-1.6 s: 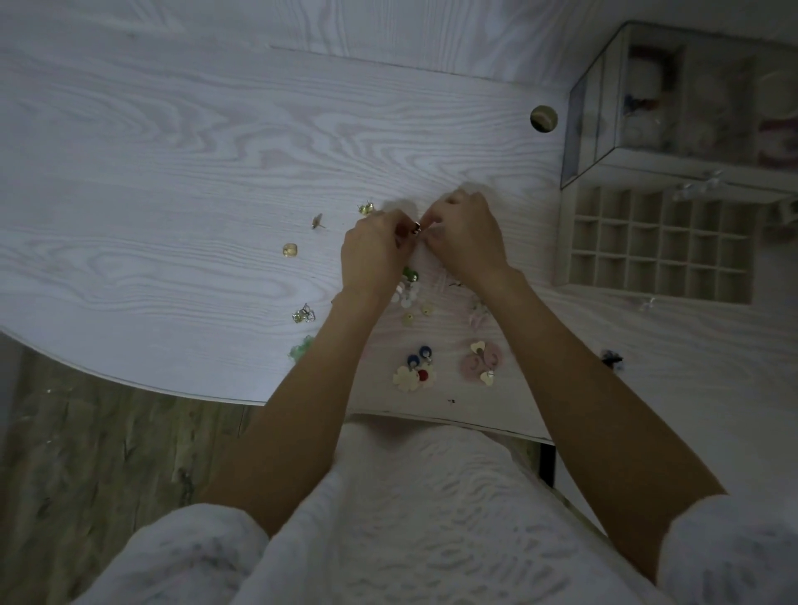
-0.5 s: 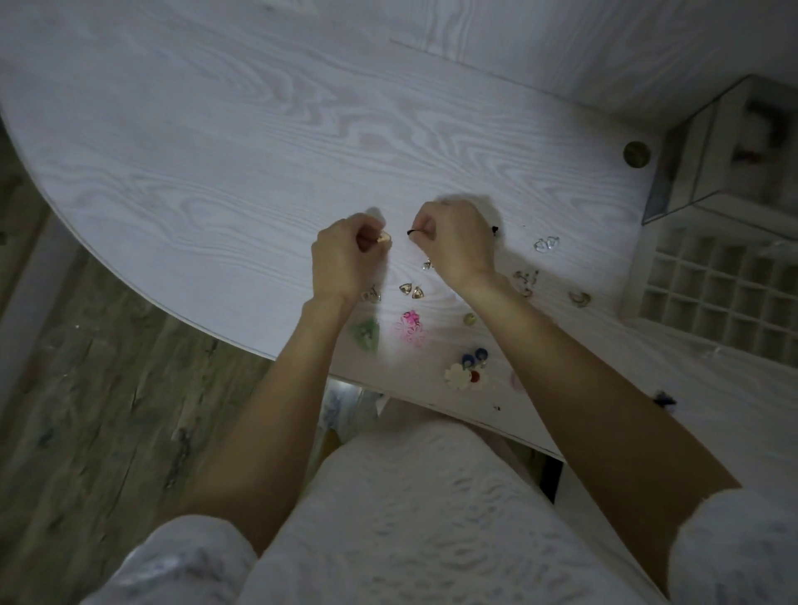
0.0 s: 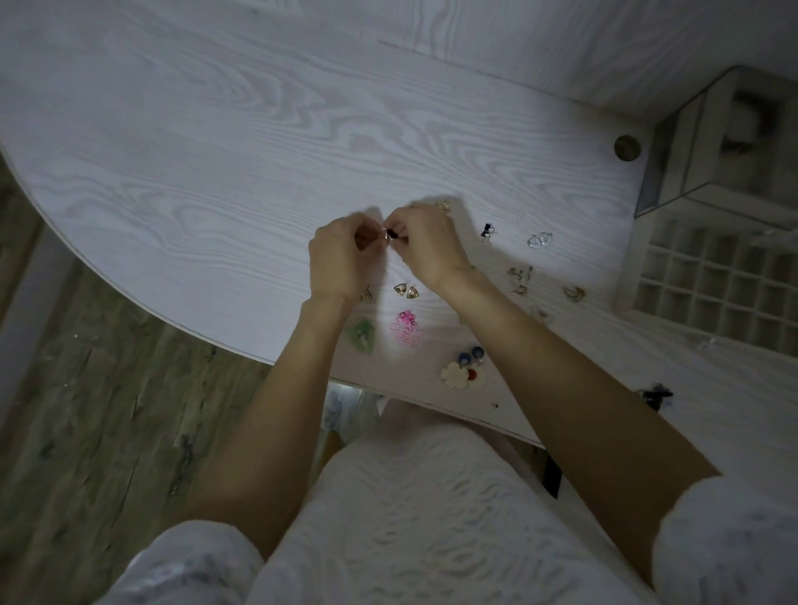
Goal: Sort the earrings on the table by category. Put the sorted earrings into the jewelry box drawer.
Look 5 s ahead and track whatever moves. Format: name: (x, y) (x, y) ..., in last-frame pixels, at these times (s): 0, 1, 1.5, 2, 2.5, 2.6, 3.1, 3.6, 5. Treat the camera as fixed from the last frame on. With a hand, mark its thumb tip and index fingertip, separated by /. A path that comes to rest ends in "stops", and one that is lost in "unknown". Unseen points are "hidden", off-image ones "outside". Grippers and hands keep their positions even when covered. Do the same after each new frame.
black ribbon earrings: (656, 397) (656, 397) (656, 397) (656, 397) (663, 409) (662, 409) (672, 404) (712, 371) (654, 299)
left hand: (382, 239)/(382, 232) (379, 243)/(382, 227) (483, 307)/(490, 298) (632, 431)/(630, 379) (640, 409)/(635, 391) (648, 412)/(642, 393) (649, 398)/(649, 390) (682, 368)/(693, 363) (647, 298)/(654, 285)
right hand: (394, 239)/(385, 229) (413, 243)/(400, 224) (575, 332)/(565, 319) (641, 425)/(669, 374) (659, 414)/(665, 398) (664, 413)/(661, 396) (696, 404)/(688, 405) (738, 377)/(735, 366) (666, 317)/(659, 300)

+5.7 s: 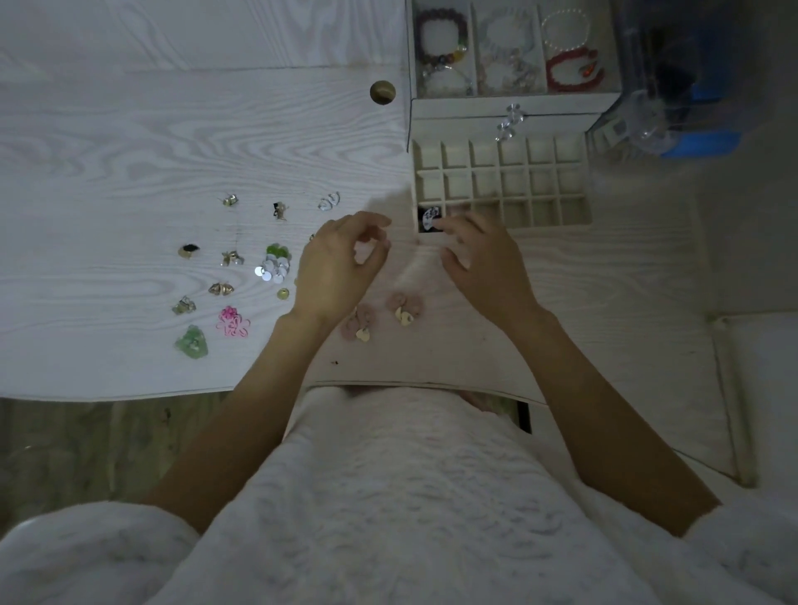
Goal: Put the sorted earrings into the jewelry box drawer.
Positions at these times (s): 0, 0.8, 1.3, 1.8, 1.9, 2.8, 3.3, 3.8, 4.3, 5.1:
pink hoop earring with cream heart: (398, 306) (409, 303) (436, 237) (456, 216) stops
pink hoop earring with cream heart: (411, 307) (434, 297) (466, 243) (486, 204) (478, 202) (462, 214) stops
pink ring earring with cream charm: (350, 327) (350, 327) (350, 327) (350, 327) (350, 327) (350, 327) (350, 327) (350, 327) (402, 283) (485, 213)
pink ring earring with cream charm: (364, 321) (364, 321) (364, 321) (364, 321) (364, 321) (364, 321) (364, 321) (364, 321) (382, 315) (529, 251)
left hand: (383, 239)/(385, 222) (404, 294)/(400, 283) (438, 245)/(436, 232) (451, 224)/(444, 209) (442, 231)/(442, 221) (444, 229)/(456, 226) (446, 230)/(453, 226) (322, 281)/(332, 259) (358, 326)/(358, 311) (484, 213)/(490, 206)
right hand: (445, 245)/(438, 223) (439, 304)/(431, 286) (460, 245)/(464, 233) (481, 209)/(483, 201) (476, 209)/(475, 200) (472, 210)/(464, 206) (469, 212)/(464, 216) (368, 327)/(373, 292) (377, 326)/(374, 300) (508, 254)/(512, 240)

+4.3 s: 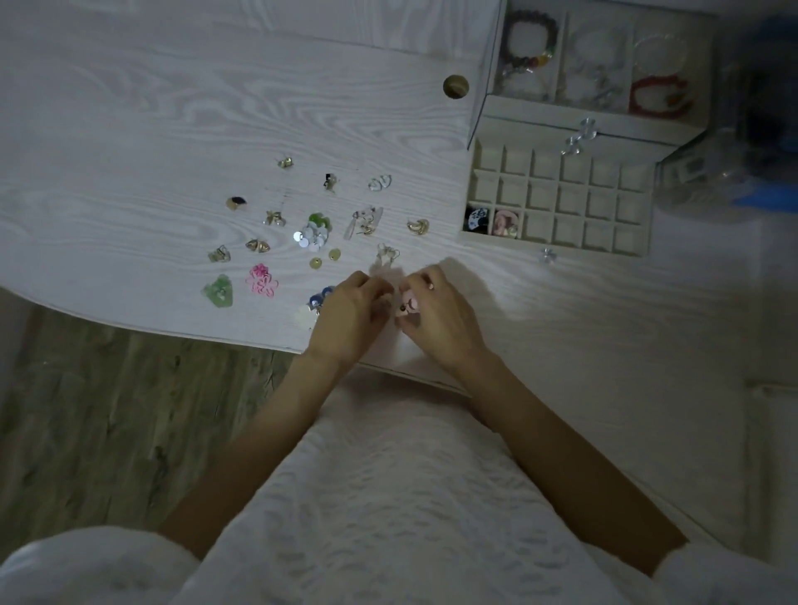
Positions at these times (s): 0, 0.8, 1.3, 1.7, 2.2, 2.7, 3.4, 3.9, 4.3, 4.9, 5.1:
pink ring earring with cream charm: (435, 275) (534, 224) stops
pink ring earring with cream charm: (408, 303) (572, 271) (558, 226) (543, 228) stops
translucent pale pink drop earrings: (385, 257) (385, 257) (385, 257) (385, 257) (385, 257) (406, 262) (435, 269) (524, 244) (572, 227) (565, 232) (565, 232)
left hand: (382, 309)/(386, 294) (535, 223)/(542, 217) (519, 235)/(530, 217) (517, 242)/(526, 236) (482, 248)/(493, 238) (376, 265)/(386, 236) (417, 265)/(417, 260) (509, 255)/(519, 245) (574, 215)/(568, 207) (438, 244)/(439, 236) (336, 300)/(333, 269)
right hand: (401, 314)/(403, 287) (550, 269)/(558, 256) (561, 237)/(554, 219) (559, 231)/(548, 215) (537, 249)/(532, 233) (394, 263)/(396, 240) (454, 281)/(448, 275) (547, 243)/(542, 242) (586, 226)/(581, 224) (487, 269)/(481, 249) (406, 305)/(395, 279)

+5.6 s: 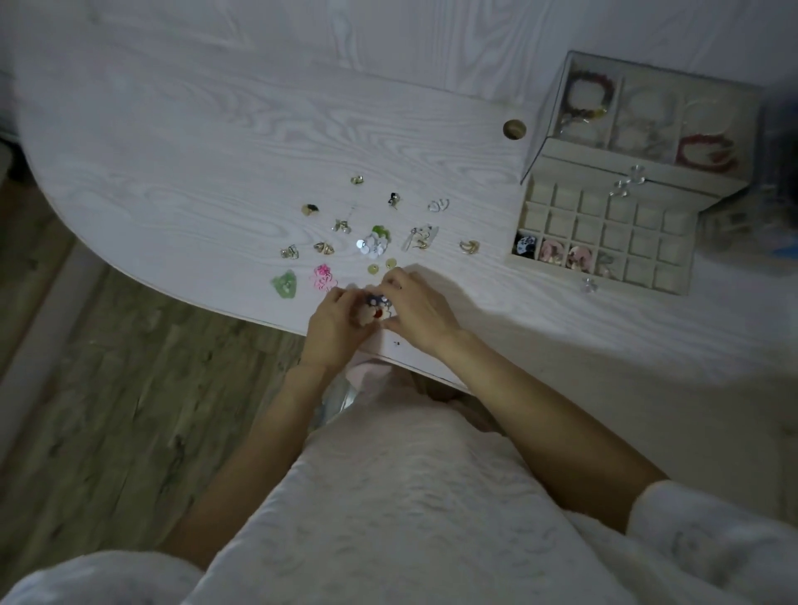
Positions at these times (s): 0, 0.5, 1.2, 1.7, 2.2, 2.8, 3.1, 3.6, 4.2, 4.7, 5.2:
white flower earring with blue bead: (372, 307) (434, 265) (529, 202) (533, 215) stops
white flower earring with red center and blue bead: (383, 308) (428, 307) (566, 222) (560, 212) (532, 213) stops
long crystal drop earrings: (420, 237) (420, 237) (420, 237) (420, 237) (420, 237) (420, 237) (420, 237) (420, 237) (428, 232) (531, 186) (547, 185)
left hand: (378, 325)/(367, 297) (410, 303)/(415, 293) (547, 207)/(527, 203) (526, 219)/(526, 212) (517, 222)/(522, 195) (519, 222)/(522, 194) (518, 221)/(521, 195) (396, 238)/(399, 211) (410, 222)/(412, 223) (524, 177)/(518, 182) (533, 188)/(538, 178)
right hand: (383, 317)/(375, 284) (422, 310)/(424, 290) (553, 227)/(557, 220) (555, 217)/(556, 204) (544, 217)/(534, 204) (541, 211)/(540, 207) (542, 207)/(536, 209) (433, 243)/(435, 216) (442, 235)/(434, 222) (533, 190)/(536, 183) (551, 187)/(553, 184)

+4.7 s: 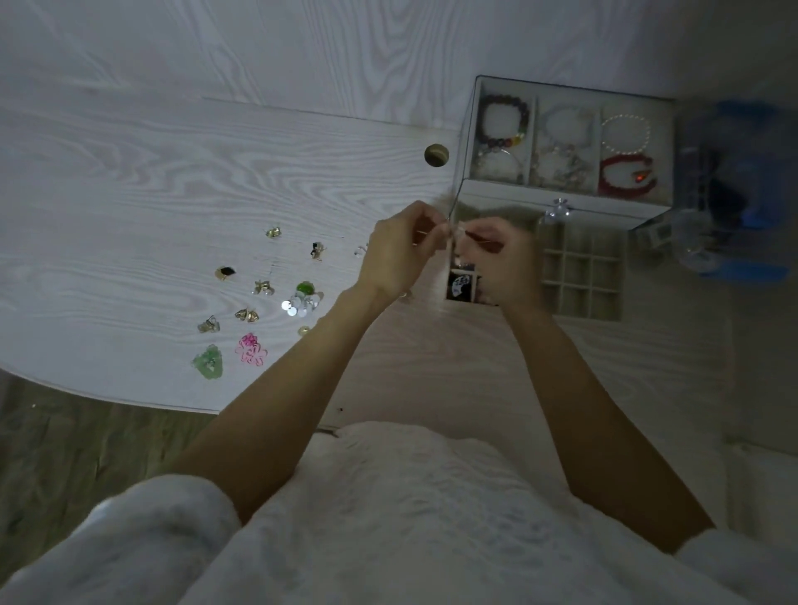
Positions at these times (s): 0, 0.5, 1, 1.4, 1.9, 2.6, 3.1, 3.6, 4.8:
long crystal drop earrings: (454, 233) (473, 223) (464, 219) stops
silver heart hoop earring: (361, 252) (361, 252) (361, 252) (361, 252) (392, 250) (442, 247) (466, 255) (488, 262) (488, 262)
silver heart hoop earring: (371, 247) (371, 247) (371, 247) hidden hidden (501, 247) (504, 256) (495, 261) (495, 261)
green and white petal earring: (295, 301) (295, 301) (295, 301) (295, 301) (295, 301) (295, 301) (295, 301) (295, 301) (311, 293)
green and white petal earring: (309, 297) (309, 297) (309, 297) (309, 297) (309, 297) (309, 297) (309, 297) (309, 297) (344, 277)
left hand: (445, 226)/(440, 229) (460, 228)/(464, 214) (457, 237)/(457, 215) (447, 240)/(449, 223) (358, 247)/(355, 240) (441, 244)/(442, 244) (488, 257)/(487, 257) (471, 254)/(470, 251) (307, 296)/(303, 291)
right hand: (458, 236)/(460, 226) (478, 223)/(481, 218) (485, 243)/(467, 226) (478, 241)/(460, 219) (372, 239)/(366, 231) (499, 250)/(494, 245) (506, 253)/(502, 249) (515, 249)/(503, 249) (340, 278)/(343, 272)

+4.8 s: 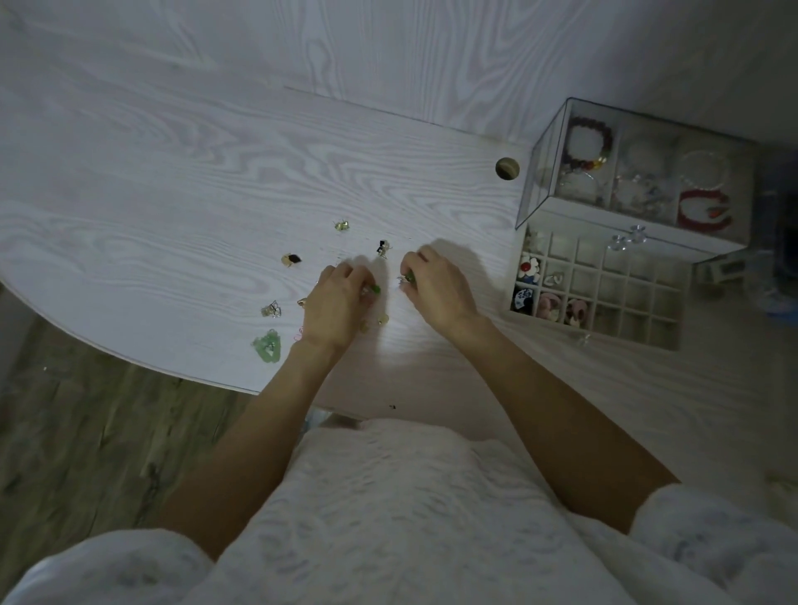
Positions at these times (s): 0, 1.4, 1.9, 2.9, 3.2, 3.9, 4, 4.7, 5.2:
green and white petal earring: (373, 289) (578, 280) stops
green and white petal earring: (408, 277) (589, 281) stops
gold hoop earring: hidden (463, 298) (463, 298) (497, 285) (599, 289) stops
gold hoop earring: hidden (470, 299) (470, 299) (537, 311) (619, 288) (616, 292) stops
left hand: (369, 291)/(364, 286) (563, 287)/(574, 269) (465, 275)/(468, 265) (493, 290)/(493, 284) (606, 299)/(597, 289) (594, 300)/(601, 283) (598, 300)/(604, 283) (405, 303)/(407, 287) (365, 319)/(364, 317)
right hand: (404, 278)/(406, 272) (603, 289)/(592, 272) (513, 304)/(503, 293) (527, 307)/(530, 302) (620, 294)/(626, 290) (615, 308)/(614, 285) (612, 310)/(614, 286) (473, 320)/(459, 312) (387, 311)/(382, 309)

